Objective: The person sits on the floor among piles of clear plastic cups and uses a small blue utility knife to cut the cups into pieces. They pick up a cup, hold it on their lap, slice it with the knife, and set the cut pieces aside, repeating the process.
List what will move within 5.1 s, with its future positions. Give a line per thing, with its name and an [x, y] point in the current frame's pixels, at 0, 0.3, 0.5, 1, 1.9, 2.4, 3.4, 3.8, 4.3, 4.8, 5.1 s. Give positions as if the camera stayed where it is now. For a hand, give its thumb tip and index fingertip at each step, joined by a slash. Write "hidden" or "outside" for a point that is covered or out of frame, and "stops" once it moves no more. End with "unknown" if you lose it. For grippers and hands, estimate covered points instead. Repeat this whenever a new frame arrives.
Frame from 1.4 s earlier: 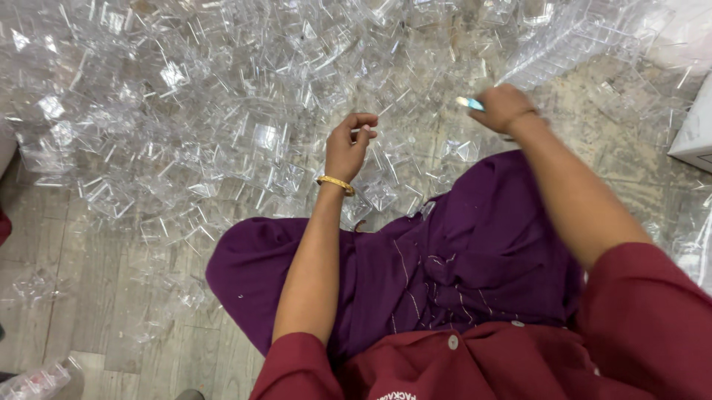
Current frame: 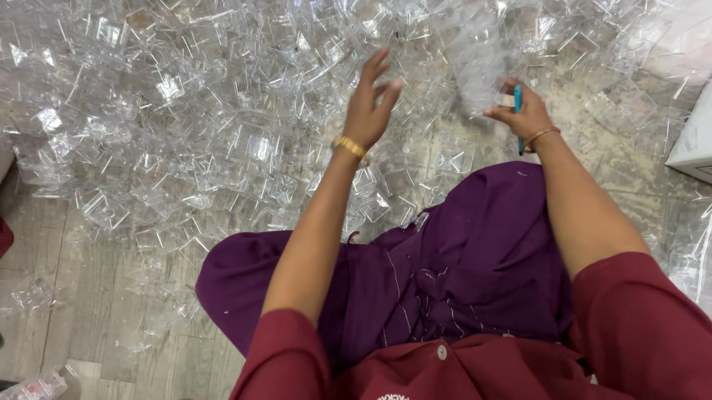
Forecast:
blue utility knife: [518, 117] [507, 115] [514, 113] [547, 113] [557, 140] [532, 86] [456, 156] [449, 155] [434, 158] stops
long stack of clear plastic cups: [476, 58] [463, 69] [526, 42] [561, 71] [599, 59] stops
small clear plastic cup: hidden hidden hidden hidden hidden hidden [408, 148] [396, 143] [391, 136] [395, 140] [397, 134]
left hand: [409, 75]/[388, 35] [467, 6]/outside [541, 41]/outside [496, 40]/[478, 4] [318, 128]/[320, 116] [334, 137]/[337, 128] [384, 133]/[398, 118] [371, 131]/[378, 121] [376, 136]/[376, 126] [384, 148]/[378, 131] [375, 136]/[376, 118]
right hand: [477, 108]/[491, 67] [468, 119]/[481, 77] [473, 109]/[494, 69] [499, 110]/[552, 68] [538, 121]/[550, 123] [514, 54]/[517, 34] [429, 135]/[429, 131] [421, 132]/[423, 128] [401, 141]/[414, 113] [402, 150]/[419, 121] [404, 156]/[421, 114]

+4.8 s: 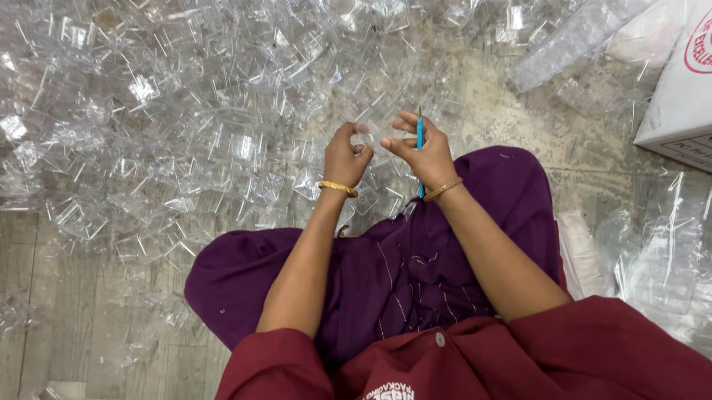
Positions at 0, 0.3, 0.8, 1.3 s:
left hand: [368, 143]/[360, 126] [358, 130]/[358, 113] [348, 118]/[348, 115] [349, 119]/[365, 119]
right hand: [386, 142]/[400, 113] [388, 149]/[402, 106] [388, 159]/[395, 107] [397, 150]/[404, 98]

